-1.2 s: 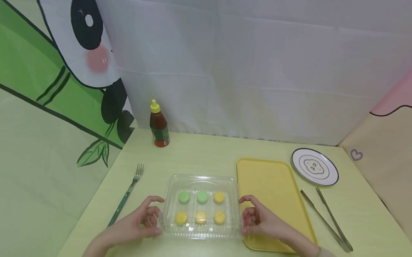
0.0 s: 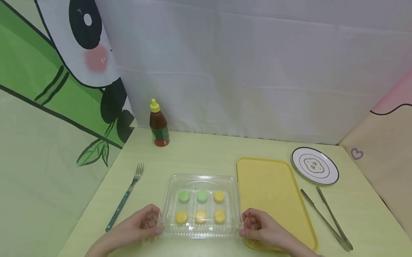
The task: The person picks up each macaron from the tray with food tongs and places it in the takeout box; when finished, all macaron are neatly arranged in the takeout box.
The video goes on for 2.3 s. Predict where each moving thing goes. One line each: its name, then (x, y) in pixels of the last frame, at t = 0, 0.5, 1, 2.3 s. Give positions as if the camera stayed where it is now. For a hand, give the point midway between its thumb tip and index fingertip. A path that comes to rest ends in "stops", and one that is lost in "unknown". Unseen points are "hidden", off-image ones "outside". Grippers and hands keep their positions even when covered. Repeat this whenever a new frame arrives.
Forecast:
left hand: (157, 222) (156, 230) (156, 231) unknown
right hand: (235, 226) (236, 235) (234, 236) unknown

